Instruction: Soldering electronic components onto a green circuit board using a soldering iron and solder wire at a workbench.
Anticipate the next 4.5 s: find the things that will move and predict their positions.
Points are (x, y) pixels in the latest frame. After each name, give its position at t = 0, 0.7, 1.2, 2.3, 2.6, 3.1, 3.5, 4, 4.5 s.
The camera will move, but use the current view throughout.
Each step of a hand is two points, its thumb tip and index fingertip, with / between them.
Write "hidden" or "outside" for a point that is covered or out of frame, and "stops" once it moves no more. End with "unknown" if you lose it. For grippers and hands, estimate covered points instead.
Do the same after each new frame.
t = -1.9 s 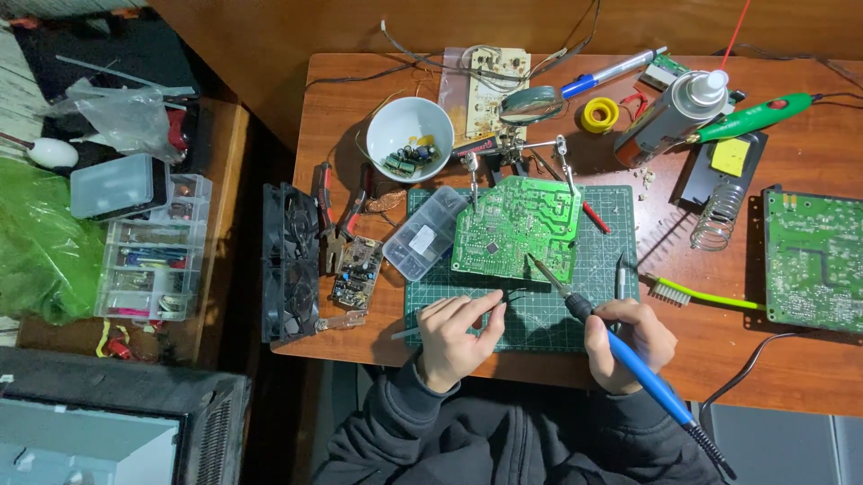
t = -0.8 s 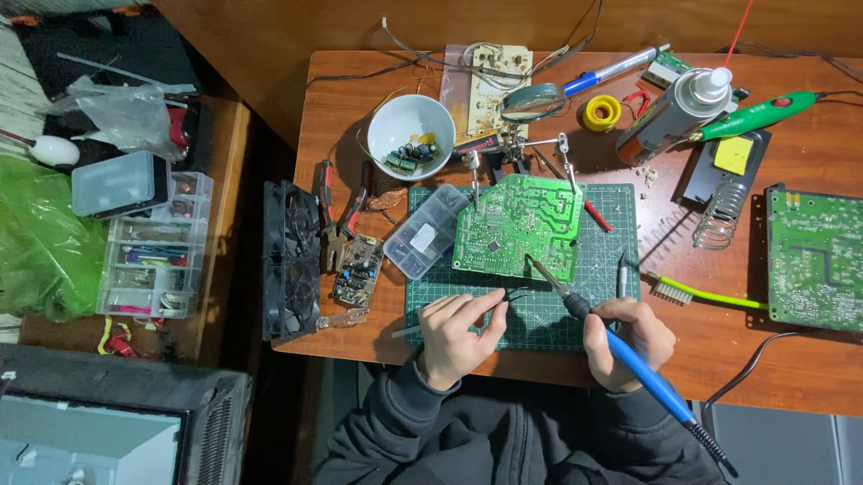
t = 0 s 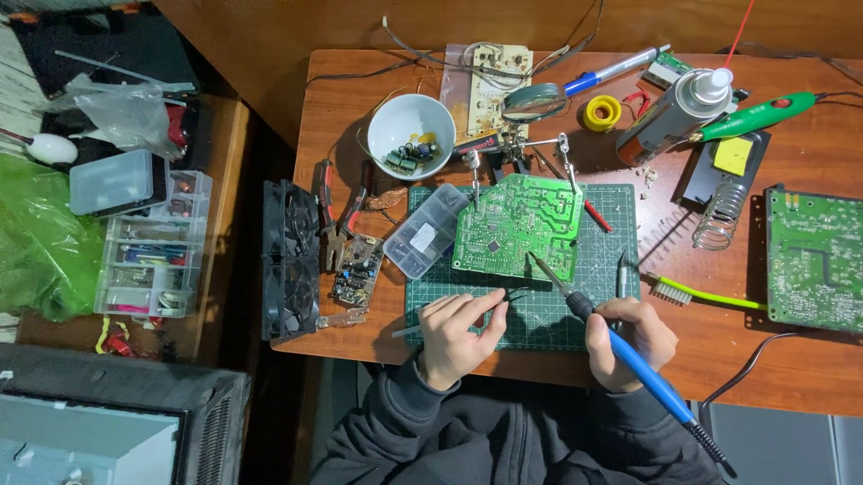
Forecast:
blue-handled soldering iron: (624, 352) (624, 350) (622, 348) (626, 350) (629, 351) (632, 352) (661, 368) (630, 353) (631, 353)
left hand: (505, 304)/(505, 292) (504, 304)/(504, 293) (505, 304)/(505, 292) (505, 304)/(505, 292) (505, 303)/(505, 293) (504, 302)/(504, 292) (501, 301)/(502, 290) (492, 291)/(494, 281) (495, 289)/(496, 280)
right hand: (595, 310)/(596, 313) (593, 309)/(594, 310) (593, 305)/(594, 308) (595, 307)/(595, 309) (599, 308)/(599, 311) (603, 309)/(604, 312) (642, 325)/(641, 336) (596, 310)/(600, 313) (597, 310)/(600, 312)

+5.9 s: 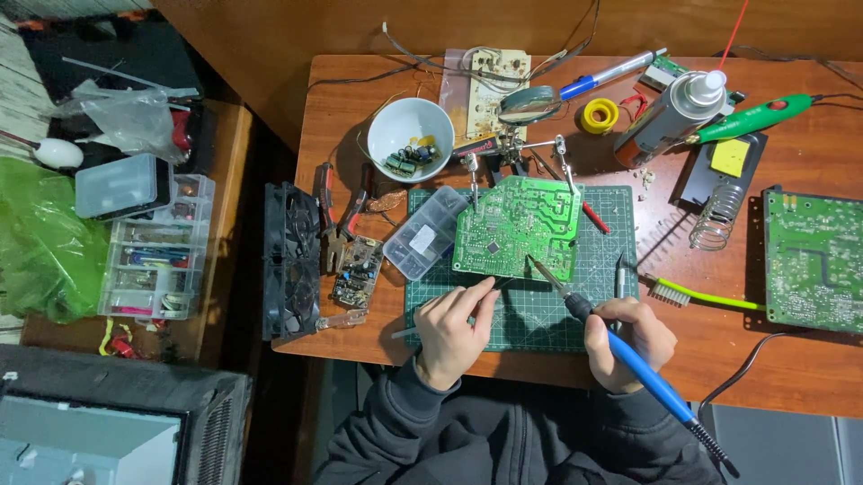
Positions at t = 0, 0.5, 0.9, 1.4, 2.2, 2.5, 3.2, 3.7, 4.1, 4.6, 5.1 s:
blue-handled soldering iron: (624, 353) (628, 353) (638, 360) (670, 372) (668, 375) (667, 374) (665, 374) (665, 374) (662, 375) (670, 374) (664, 364)
metal tweezers: (467, 300) (467, 300) (469, 302) (481, 308) (491, 312) (496, 317) (497, 317) (498, 316) (498, 316) (496, 315) (473, 296)
left hand: (494, 290)/(495, 281) (495, 291)/(496, 282) (497, 294)/(497, 285) (507, 307)/(514, 298) (528, 310)/(530, 302) (545, 321)/(543, 309) (543, 322)/(546, 310) (542, 321)/(546, 308) (538, 323)/(546, 311) (533, 318)/(540, 314) (496, 291)/(496, 280)
right hand: (593, 310)/(592, 313) (597, 309)/(600, 312) (609, 312)/(609, 317) (653, 338)/(649, 341) (644, 339)/(644, 340) (643, 337)/(642, 339) (640, 337)/(637, 339) (640, 337)/(637, 340) (637, 338)/(634, 341) (654, 341)/(649, 340) (641, 327)/(642, 328)

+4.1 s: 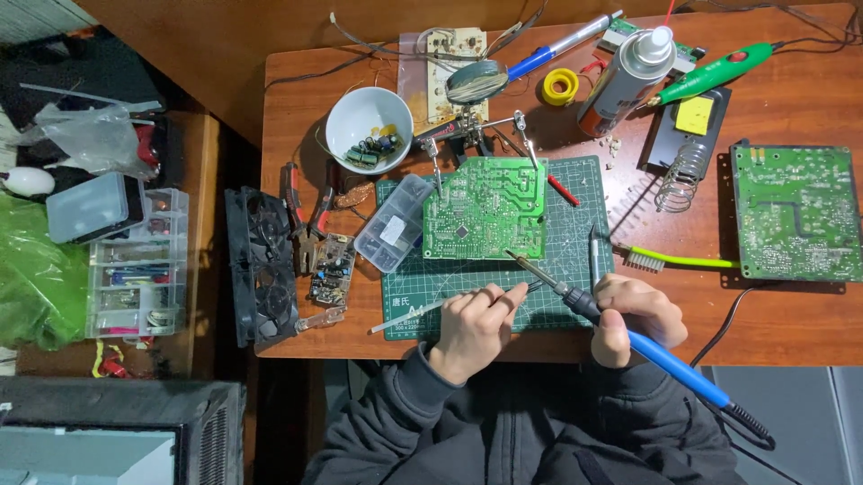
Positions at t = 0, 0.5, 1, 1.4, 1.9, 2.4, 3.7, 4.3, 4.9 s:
blue-handled soldering iron: (636, 341) (644, 339) (638, 330) (619, 320) (607, 314) (605, 316) (608, 325) stops
metal tweezers: (475, 299) (471, 298) (446, 282) (440, 276) stops
left hand: (514, 302)/(523, 289) (507, 297)/(514, 293) (468, 274)/(466, 263) (461, 267)/(458, 252) (467, 266)/(464, 253) stops
right hand: (609, 307)/(608, 311) (626, 308)/(623, 308) (612, 295)/(615, 297) (590, 284)/(593, 290) (580, 276)/(582, 285) (577, 280)/(581, 290) (582, 284)/(583, 298) (574, 285)/(579, 297) (573, 284)/(575, 296)

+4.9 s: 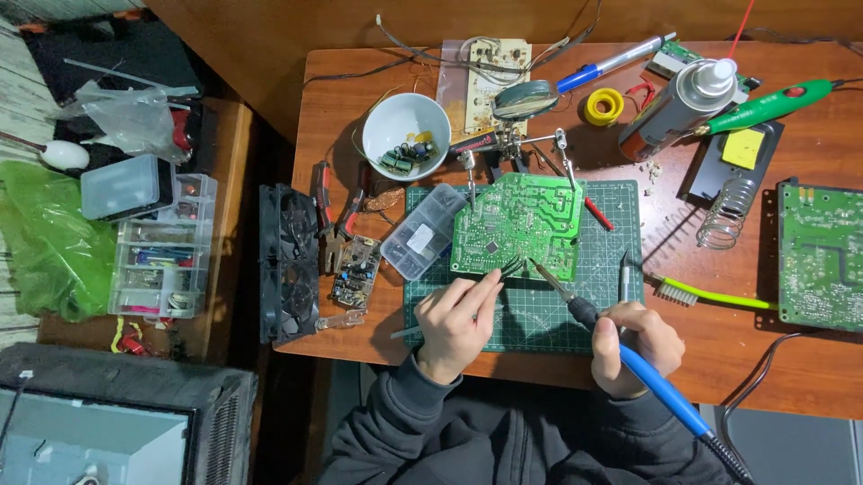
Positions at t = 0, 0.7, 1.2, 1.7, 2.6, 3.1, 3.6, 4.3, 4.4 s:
right hand: (605, 316)/(606, 327) (598, 316)/(600, 325) (600, 317)/(603, 325) (605, 315)/(607, 322) (600, 314)/(600, 323) (598, 312)/(594, 320) (590, 315)/(588, 322) (584, 318)/(581, 322) (583, 319)/(581, 323)

